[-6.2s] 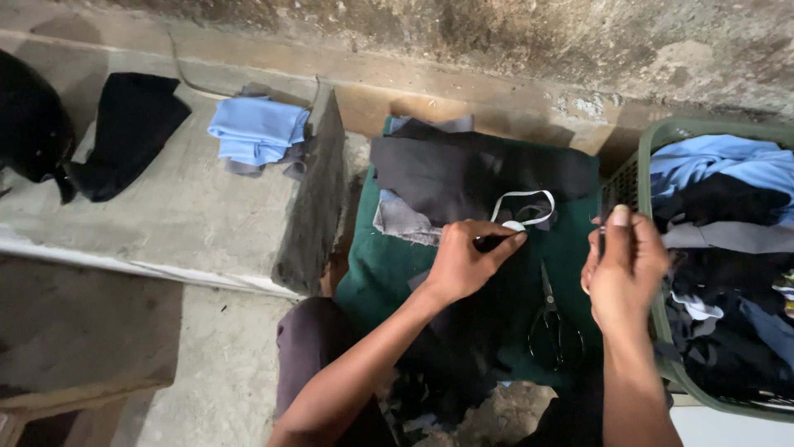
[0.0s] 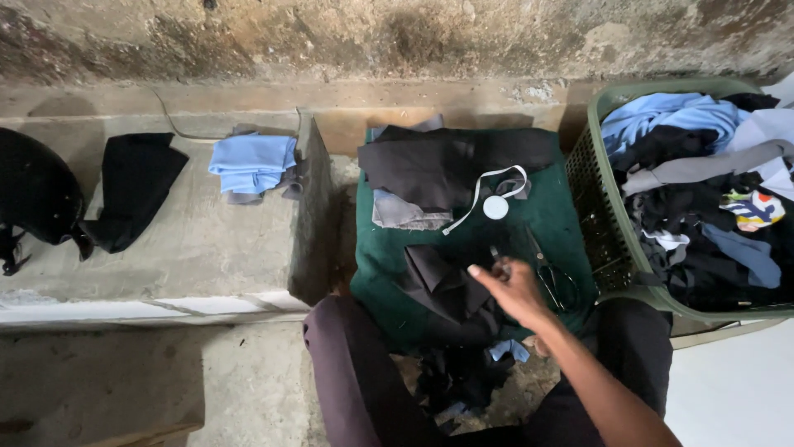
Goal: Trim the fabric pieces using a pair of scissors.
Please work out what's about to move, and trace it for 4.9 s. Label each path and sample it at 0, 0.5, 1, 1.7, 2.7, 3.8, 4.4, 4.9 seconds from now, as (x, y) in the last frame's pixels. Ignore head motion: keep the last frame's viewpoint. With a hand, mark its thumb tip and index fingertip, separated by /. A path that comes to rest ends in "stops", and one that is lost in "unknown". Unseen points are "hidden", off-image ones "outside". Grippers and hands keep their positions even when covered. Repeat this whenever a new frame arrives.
dark grey fabric piece: (449, 292) (448, 300) (458, 293) (475, 299) (447, 308) (456, 304) (462, 307) (468, 310)
small black and white thread snips: (499, 263) (460, 256) (485, 231) (573, 244) (512, 284) stops
right hand: (474, 269)/(492, 281) (438, 268)/(447, 264) (452, 250)/(451, 245) (511, 251)/(511, 245) (533, 254)/(534, 243) (550, 235)/(535, 249) (537, 238)/(542, 261) (528, 253)/(517, 250)

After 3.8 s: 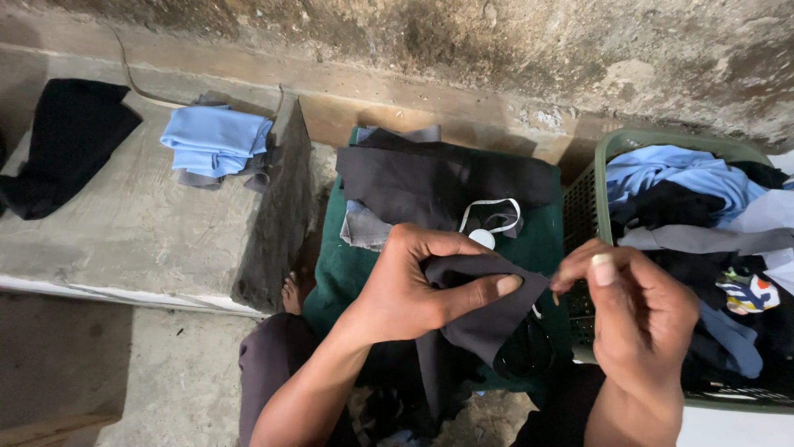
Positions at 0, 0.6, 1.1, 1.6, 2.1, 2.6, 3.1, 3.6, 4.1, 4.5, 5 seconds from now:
dark grey fabric piece: (478, 320) (484, 326) (485, 327) (486, 328) (493, 305) (549, 307) (542, 314) (524, 224) (473, 260) (475, 268) (452, 282)
left hand: (514, 284)/(510, 278) (520, 290)/(517, 285) (522, 290)/(521, 284) (523, 292)/(519, 283) (527, 266)/(509, 272) (532, 320)/(473, 321) (477, 415)/(422, 418) (439, 376)/(422, 395) (444, 312)/(452, 280) (445, 250)/(439, 206) (405, 285)/(384, 248)
right hand: (590, 264)/(566, 275) (572, 264)/(571, 288) (559, 278)/(546, 272) (572, 261)/(560, 280) (571, 267)/(568, 273) (649, 240)/(653, 234) (659, 217)/(652, 215) unknown

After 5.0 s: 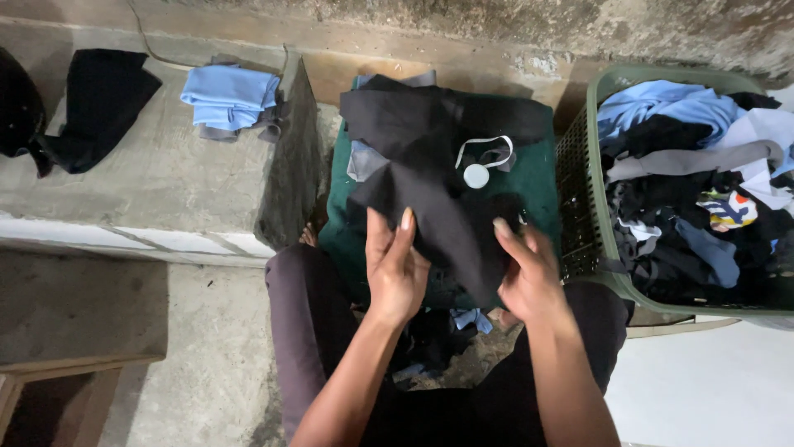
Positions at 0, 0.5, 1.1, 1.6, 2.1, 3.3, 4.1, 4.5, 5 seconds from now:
dark grey fabric piece: (449, 223) (438, 248) (439, 271) (427, 248) (428, 244) (430, 244) (431, 260) stops
left hand: (405, 228)/(384, 196) (401, 283)/(401, 311) (440, 213)/(432, 236) (385, 189)/(393, 216) (377, 188)/(392, 211) (457, 279)/(451, 239) (467, 271)/(421, 259) (462, 253)/(392, 241) (466, 249)/(403, 244)
right hand: (505, 220)/(482, 212) (468, 239)/(469, 235) (463, 259)/(481, 250) (506, 260)/(504, 239) (519, 254)/(513, 248) (491, 260)/(488, 246) (525, 199)/(519, 215) (510, 251)/(496, 237) (495, 254)/(482, 257)

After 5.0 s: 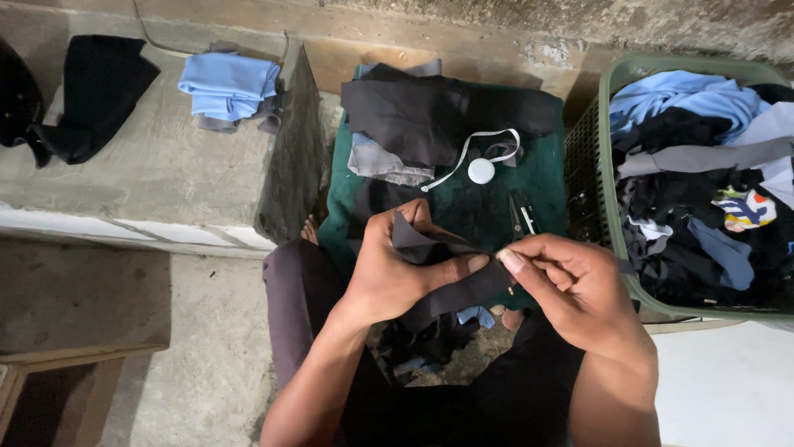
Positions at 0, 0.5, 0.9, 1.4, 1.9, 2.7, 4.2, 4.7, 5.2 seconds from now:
dark grey fabric piece: (447, 276) (445, 267) (446, 259) (450, 262) (468, 253) (476, 226) (475, 208) stops
left hand: (486, 261)/(419, 255) (484, 257)/(433, 243) (489, 294)/(479, 215) (489, 285)/(492, 266) (514, 275)/(508, 263) (531, 250)/(460, 248) (523, 227)/(458, 224) (518, 234)/(518, 235) (522, 229)/(490, 237)
right hand: (514, 263)/(500, 266) (510, 279)/(497, 269) (504, 276)/(500, 282) (508, 279)/(506, 274) (530, 264)/(516, 259) (548, 236)/(540, 242) (549, 209)/(539, 210) (537, 233)/(530, 222) (536, 222)/(530, 222)

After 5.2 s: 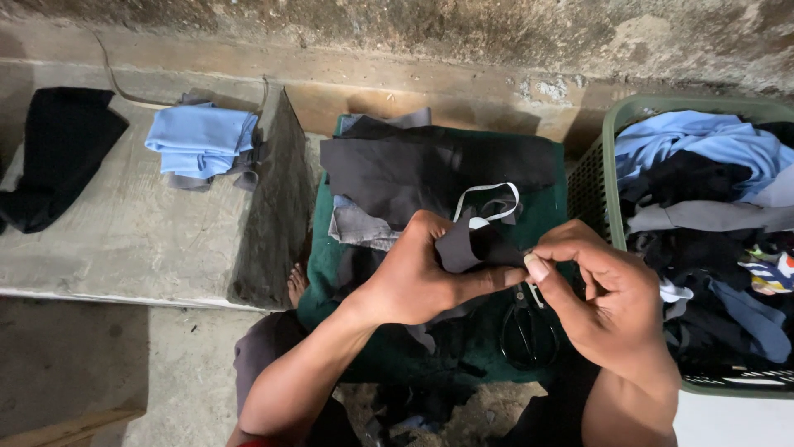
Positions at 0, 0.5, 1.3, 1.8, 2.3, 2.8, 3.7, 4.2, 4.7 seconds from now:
dark grey fabric piece: (471, 255) (467, 246) (469, 250) (470, 240) (472, 238) (464, 250) (470, 260) stops
left hand: (519, 277)/(486, 285) (512, 265)/(451, 279) (516, 265)/(448, 272) (513, 253)/(455, 268) (516, 247)/(458, 265) (511, 265)/(484, 274) (523, 280)/(488, 292) (522, 288)/(503, 287) (525, 288)/(469, 288)
right hand: (535, 263)/(529, 262) (573, 242)/(564, 238) (528, 257)/(532, 253) (537, 238)/(537, 238) (537, 233)/(542, 232) (579, 233)/(597, 271) (539, 252)/(547, 276) (569, 268)/(565, 255) (537, 264)/(551, 281)

